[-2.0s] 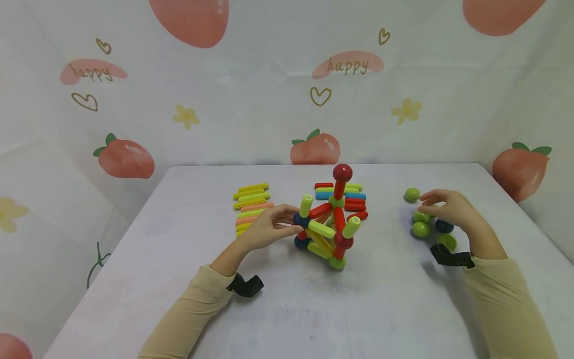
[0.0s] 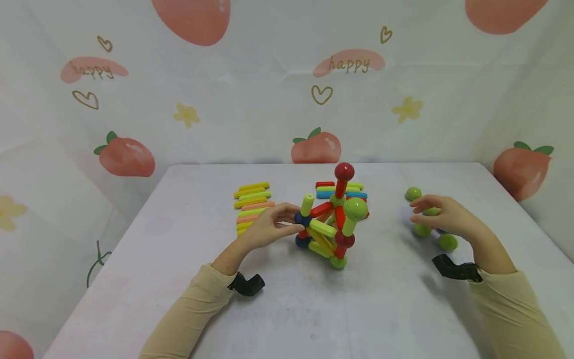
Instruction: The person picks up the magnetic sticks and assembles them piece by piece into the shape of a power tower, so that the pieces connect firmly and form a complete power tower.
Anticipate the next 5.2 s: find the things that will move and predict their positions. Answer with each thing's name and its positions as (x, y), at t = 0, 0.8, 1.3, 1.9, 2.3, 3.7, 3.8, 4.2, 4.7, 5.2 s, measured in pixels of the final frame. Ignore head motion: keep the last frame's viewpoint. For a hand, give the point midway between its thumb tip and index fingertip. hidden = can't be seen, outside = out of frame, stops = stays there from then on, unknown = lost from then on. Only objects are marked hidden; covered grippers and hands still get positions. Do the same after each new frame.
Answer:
green magnetic ball: (422, 229) (383, 191) (328, 177) (309, 188) stops
long yellow magnetic stick: (243, 231) (243, 231) (243, 231) (243, 231) (243, 231) (268, 237) (266, 242) (256, 248) (283, 242) (317, 216)
left hand: (300, 221) (301, 213) (301, 213) (301, 213) (301, 213) (274, 229) (277, 234) (275, 246) (286, 233) (301, 208)
right hand: (409, 214) (384, 189) (331, 176) (313, 183) (342, 163) (343, 172) stops

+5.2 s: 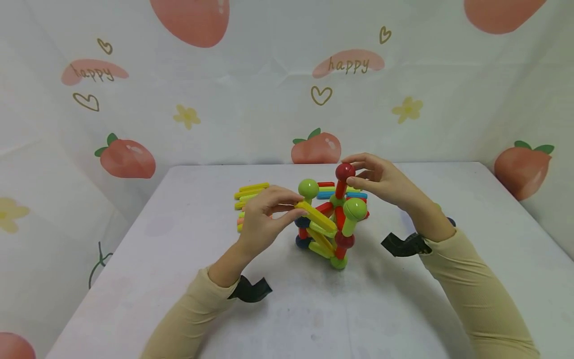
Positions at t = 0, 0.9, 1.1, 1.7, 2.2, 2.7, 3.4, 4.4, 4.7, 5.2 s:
green magnetic ball: (309, 188) (309, 188) (309, 188) (310, 188) (303, 190) (302, 190) (304, 200) stops
long yellow magnetic stick: (317, 216) (324, 219) (323, 219) (324, 218) (325, 215) (325, 215) (329, 218) stops
long yellow magnetic stick: (240, 228) (240, 228) (240, 228) (240, 228) (240, 228) (240, 228) (240, 228) (261, 224) (260, 227) (281, 209)
left hand: (300, 209) (308, 210) (303, 205) (312, 195) (311, 197) (303, 217) (302, 228) (261, 224) (262, 227) (282, 202)
right hand: (343, 173) (343, 173) (350, 167) (350, 204) (348, 212) (348, 228) (351, 234) stops

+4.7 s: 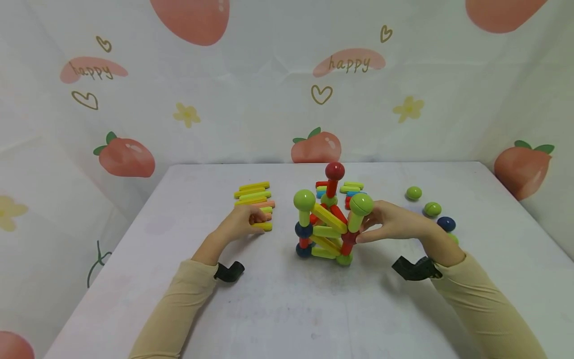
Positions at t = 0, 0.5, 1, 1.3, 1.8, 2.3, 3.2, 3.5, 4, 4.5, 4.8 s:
magnetic stick and ball tower: (329, 220) (329, 221) (330, 221) (330, 221) (330, 221) (330, 220) (323, 224) (326, 226) (329, 228) (333, 231) (334, 231)
green magnetic ball: (361, 204) (361, 204) (361, 204) (361, 204) (361, 204) (361, 204) (348, 183) (341, 181) (338, 181) stops
green magnetic ball: (304, 200) (304, 200) (304, 200) (304, 200) (304, 200) (304, 200) (332, 223) (353, 225) (359, 225) (368, 226) (369, 224)
long yellow magnetic stick: (330, 218) (330, 218) (330, 218) (330, 218) (330, 218) (330, 218) (339, 215) (341, 214) (342, 215) stops
long yellow magnetic stick: (260, 226) (282, 209) (308, 184) (311, 189) (322, 196) (322, 195) (312, 217) (321, 225) (324, 229) (333, 234) (333, 234)
left hand: (262, 227) (283, 202) (303, 182) (306, 185) (317, 189) (318, 189) (294, 213) (295, 227) (295, 235) (298, 241) (276, 216)
right hand: (352, 233) (353, 234) (352, 234) (352, 234) (352, 234) (352, 234) (346, 214) (342, 210) (353, 236) (358, 254) (359, 254)

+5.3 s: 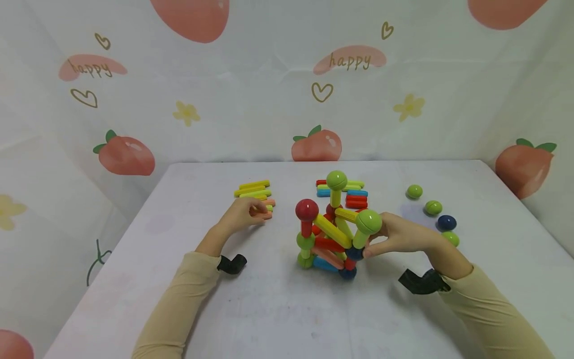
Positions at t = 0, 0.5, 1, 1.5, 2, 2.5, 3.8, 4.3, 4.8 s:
magnetic stick and ball tower: (334, 229) (334, 229) (334, 229) (334, 229) (334, 229) (334, 229) (309, 222) (308, 222) (323, 220)
green magnetic ball: (336, 181) (336, 181) (336, 181) (336, 181) (336, 181) (336, 181) (317, 175) (315, 174) (320, 175)
green magnetic ball: (370, 222) (370, 222) (370, 222) (370, 222) (370, 222) (370, 222) (337, 216) (336, 215) (356, 209)
long yellow magnetic stick: (347, 214) (347, 214) (347, 214) (347, 214) (347, 214) (347, 214) (321, 208) (321, 207) (334, 207)
long yellow magnetic stick: (333, 231) (333, 231) (333, 231) (333, 231) (333, 231) (333, 231) (305, 224) (304, 223) (323, 225)
long peach magnetic stick: (261, 216) (273, 208) (307, 191) (317, 198) (326, 202) (326, 203) (304, 197) (303, 196) (313, 197)
short red magnetic stick: hidden hidden hidden hidden hidden hidden (358, 215) (360, 213) (364, 179)
left hand: (263, 219) (279, 200) (301, 190) (312, 193) (320, 198) (307, 207) (282, 224) (281, 223) (298, 231)
right hand: (359, 249) (359, 249) (359, 249) (359, 250) (359, 249) (359, 249) (363, 213) (364, 218) (364, 186)

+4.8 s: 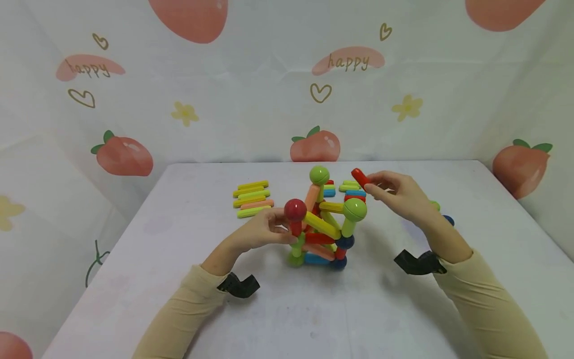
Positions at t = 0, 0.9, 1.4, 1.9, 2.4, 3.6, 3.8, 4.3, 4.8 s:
magnetic stick and ball tower: (322, 220) (333, 222) (333, 222) (321, 221) (305, 215) (327, 216) (326, 216) (324, 217) (316, 219)
green magnetic ball: (319, 176) (324, 176) (324, 176) (324, 176) (327, 174) (356, 181) (356, 181) (353, 182) (341, 179)
green magnetic ball: (355, 209) (369, 200) (368, 199) (352, 213) (313, 214) (324, 215) (324, 215) (328, 219) (329, 220)
long yellow magnetic stick: (322, 225) (340, 225) (340, 225) (319, 225) (293, 211) (311, 203) (311, 203) (311, 212) (306, 216)
long peach magnetic stick: (312, 197) (320, 197) (321, 197) (313, 198) (305, 191) (328, 194) (328, 194) (327, 196) (319, 196)
short red magnetic stick: (362, 179) (348, 181) (345, 187) (337, 193) (320, 192) (340, 198) (340, 198) (341, 199) (336, 197)
short red magnetic stick: hidden hidden hidden hidden (354, 206) (331, 174) (329, 177) (327, 181) (316, 182)
left hand: (297, 232) (311, 238) (311, 239) (292, 230) (276, 206) (301, 198) (301, 198) (297, 204) (289, 211)
right hand: (363, 187) (350, 186) (345, 190) (357, 192) (355, 209) (330, 174) (331, 177) (352, 175) (356, 202)

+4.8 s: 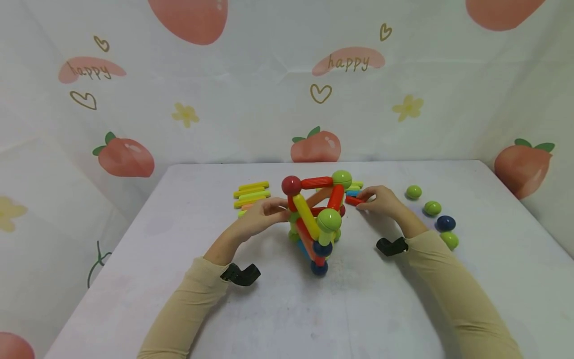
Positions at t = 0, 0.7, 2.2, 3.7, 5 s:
green magnetic ball: (342, 179) (346, 177) (328, 167) (325, 167) (330, 166)
green magnetic ball: (329, 220) (352, 221) (352, 202) (345, 204) (350, 203)
long yellow magnetic stick: (307, 216) (321, 222) (322, 216) stops
short red magnetic stick: (336, 197) (349, 197) (337, 180) (335, 184) (339, 183)
short red magnetic stick: (355, 201) (364, 161) (321, 199) (317, 199) (323, 198)
short blue magnetic stick: (352, 193) (352, 193) (352, 193) (356, 191) (332, 151)
left hand: (290, 212) (299, 220) (294, 225) stops
right hand: (357, 203) (366, 166) (334, 197) (356, 193) (345, 174)

